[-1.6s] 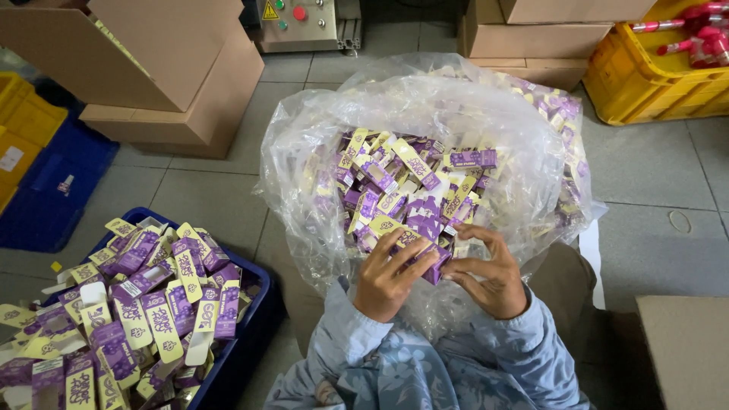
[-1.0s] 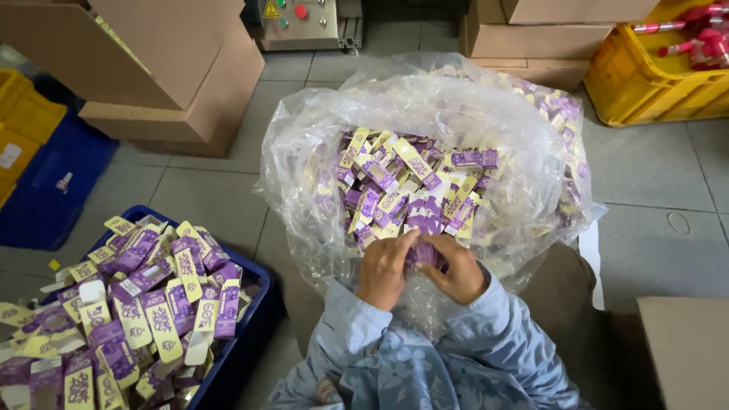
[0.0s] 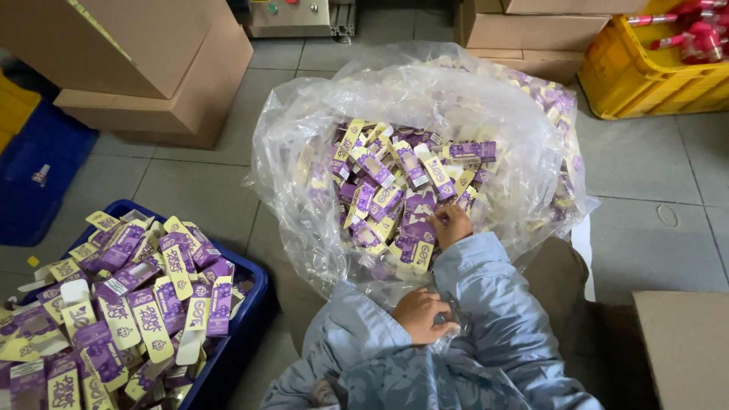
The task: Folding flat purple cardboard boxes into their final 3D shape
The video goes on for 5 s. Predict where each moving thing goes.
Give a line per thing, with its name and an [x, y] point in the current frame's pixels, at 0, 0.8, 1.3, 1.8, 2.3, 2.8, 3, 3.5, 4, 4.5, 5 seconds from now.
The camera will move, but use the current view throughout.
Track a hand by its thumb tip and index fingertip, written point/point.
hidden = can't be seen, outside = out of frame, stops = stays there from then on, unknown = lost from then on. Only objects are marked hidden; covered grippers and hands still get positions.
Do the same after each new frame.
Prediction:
purple and yellow cardboard box: [419, 237] [428, 233] [421, 242] [425, 233] [427, 232] [431, 247] [431, 244] [422, 236] [429, 245] [440, 268] [442, 271]
left hand: [459, 327]/[445, 318] [442, 251]/[417, 210] [445, 255]/[438, 257] [439, 254]/[417, 215] [428, 256]/[411, 212] [435, 262]/[430, 219] [442, 261]/[426, 219] [433, 251]/[422, 218] [443, 269]/[422, 222] [450, 294]/[432, 250] [452, 293]/[440, 260]
right hand: [428, 218]/[434, 217] [444, 235]/[461, 203] [421, 228]/[422, 225] [425, 231]/[419, 215] [423, 235]/[439, 203] [422, 241]/[434, 204] [420, 242]/[436, 205] [424, 235]/[447, 205] [422, 257]/[434, 231] [433, 287]/[456, 250] [454, 267]/[471, 260]

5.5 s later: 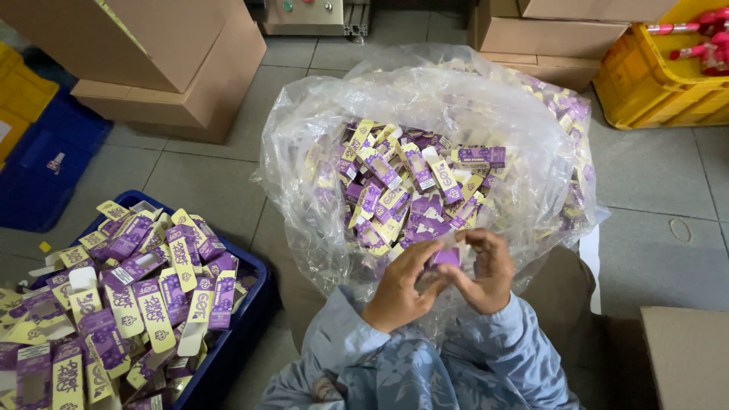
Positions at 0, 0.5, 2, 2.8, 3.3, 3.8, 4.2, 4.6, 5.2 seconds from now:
purple and yellow cardboard box: [444, 260] [438, 242] [452, 273] [442, 263] [436, 262] [433, 261] [418, 251] [417, 250] [432, 247]
left hand: [449, 279]/[442, 242] [432, 258]/[428, 219] [444, 295]/[458, 253] [432, 280]/[434, 255] [421, 269]/[435, 250] [414, 261]/[439, 251] [422, 262]/[451, 262] [417, 260]/[446, 258] [417, 259]/[433, 244]
right hand: [437, 264]/[467, 229] [429, 254]/[435, 221] [453, 280]/[478, 254] [453, 269]/[454, 253] [440, 276]/[440, 253] [447, 266]/[443, 259] [451, 271]/[455, 265] [443, 264]/[455, 243] [446, 247]/[430, 225]

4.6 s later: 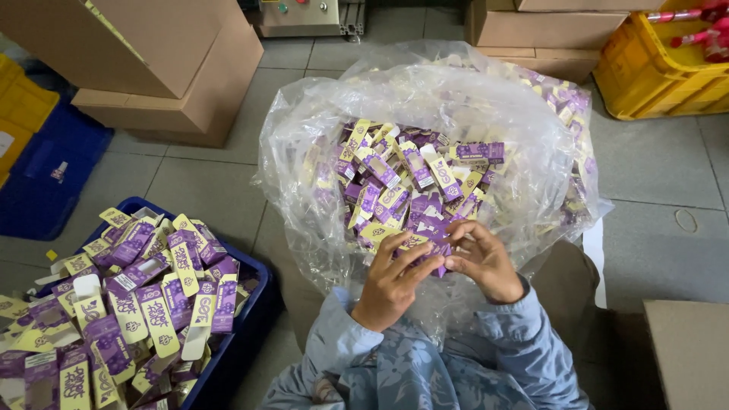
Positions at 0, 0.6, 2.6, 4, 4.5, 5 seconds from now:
purple and yellow cardboard box: [416, 248] [431, 245] [412, 242] [371, 170] stops
left hand: [416, 259]/[444, 256] [417, 257]/[431, 242] [387, 239]/[408, 241] [443, 254]/[405, 210] [434, 260]/[432, 260] [443, 262]/[414, 222]
right hand: [443, 262]/[455, 240] [446, 245]/[429, 223] [406, 261]/[412, 242] [434, 228]/[442, 228] [419, 257]/[414, 245] [423, 237]/[422, 241]

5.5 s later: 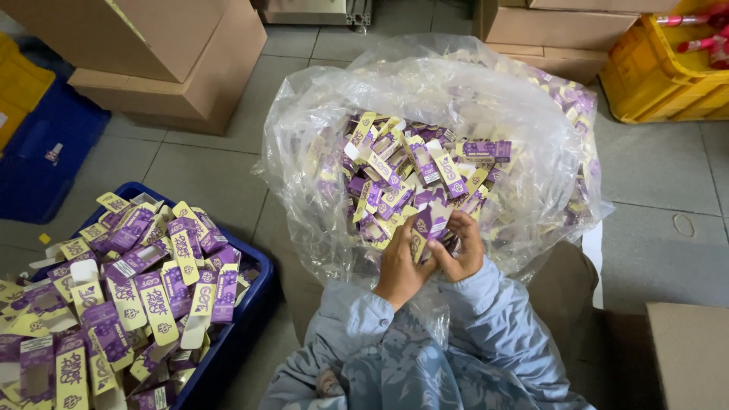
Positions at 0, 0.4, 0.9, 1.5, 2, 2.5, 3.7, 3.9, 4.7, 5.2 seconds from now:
purple and yellow cardboard box: [428, 229] [430, 229] [429, 252] [444, 280] [439, 272] [437, 273] [425, 273] [426, 273] [420, 277] [443, 278]
left hand: [440, 250]/[418, 215] [439, 261]/[420, 213] [438, 268]/[414, 233] [458, 292]/[454, 264] [451, 287]/[442, 277] [447, 283]/[432, 279] [434, 273]/[431, 254] [434, 273]/[433, 253] [434, 276]/[439, 259] [452, 292]/[445, 255]
right hand: [427, 239]/[451, 205] [429, 245]/[447, 207] [430, 264]/[450, 242] [445, 281]/[452, 266] [442, 291]/[444, 273] [447, 283]/[454, 275] [431, 293]/[432, 275] [433, 296]/[438, 276] [430, 301]/[432, 284] [450, 295]/[445, 271]

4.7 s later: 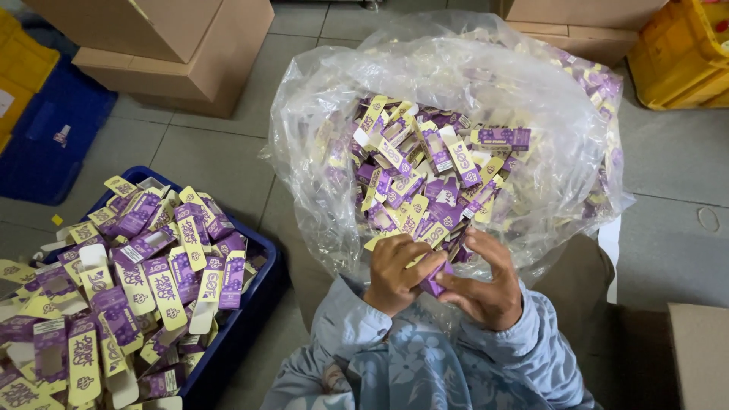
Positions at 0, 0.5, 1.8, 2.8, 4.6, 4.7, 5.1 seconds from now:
purple and yellow cardboard box: [428, 271] [451, 273] [443, 259] [475, 231] [450, 168] [425, 127] [398, 136]
left hand: [444, 271]/[449, 253] [462, 288]/[455, 249] [418, 226]/[436, 228] [441, 242]/[440, 221] [458, 309]/[457, 294] [461, 314]/[459, 302] [462, 319]/[458, 302]
right hand: [438, 296]/[440, 279] [459, 290]/[455, 266] [440, 257]/[445, 252] [476, 235]/[466, 209] [478, 191]/[454, 172] [455, 179]/[476, 132] [439, 236]/[465, 229]

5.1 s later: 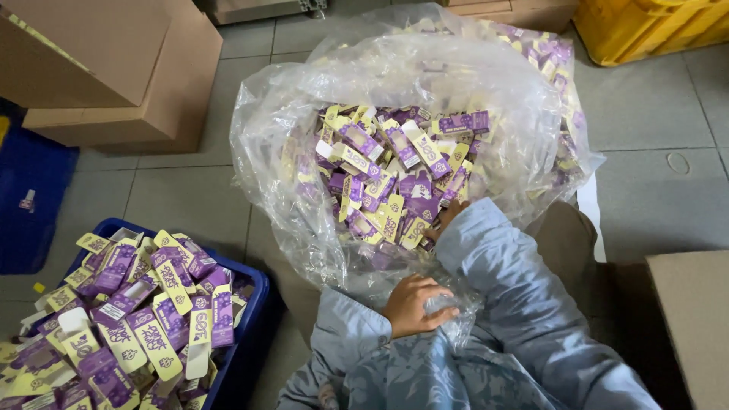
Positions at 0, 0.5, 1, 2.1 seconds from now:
right hand: [422, 234]/[447, 222] [405, 220]/[430, 209] [398, 211]/[431, 187] [396, 199]/[428, 174]

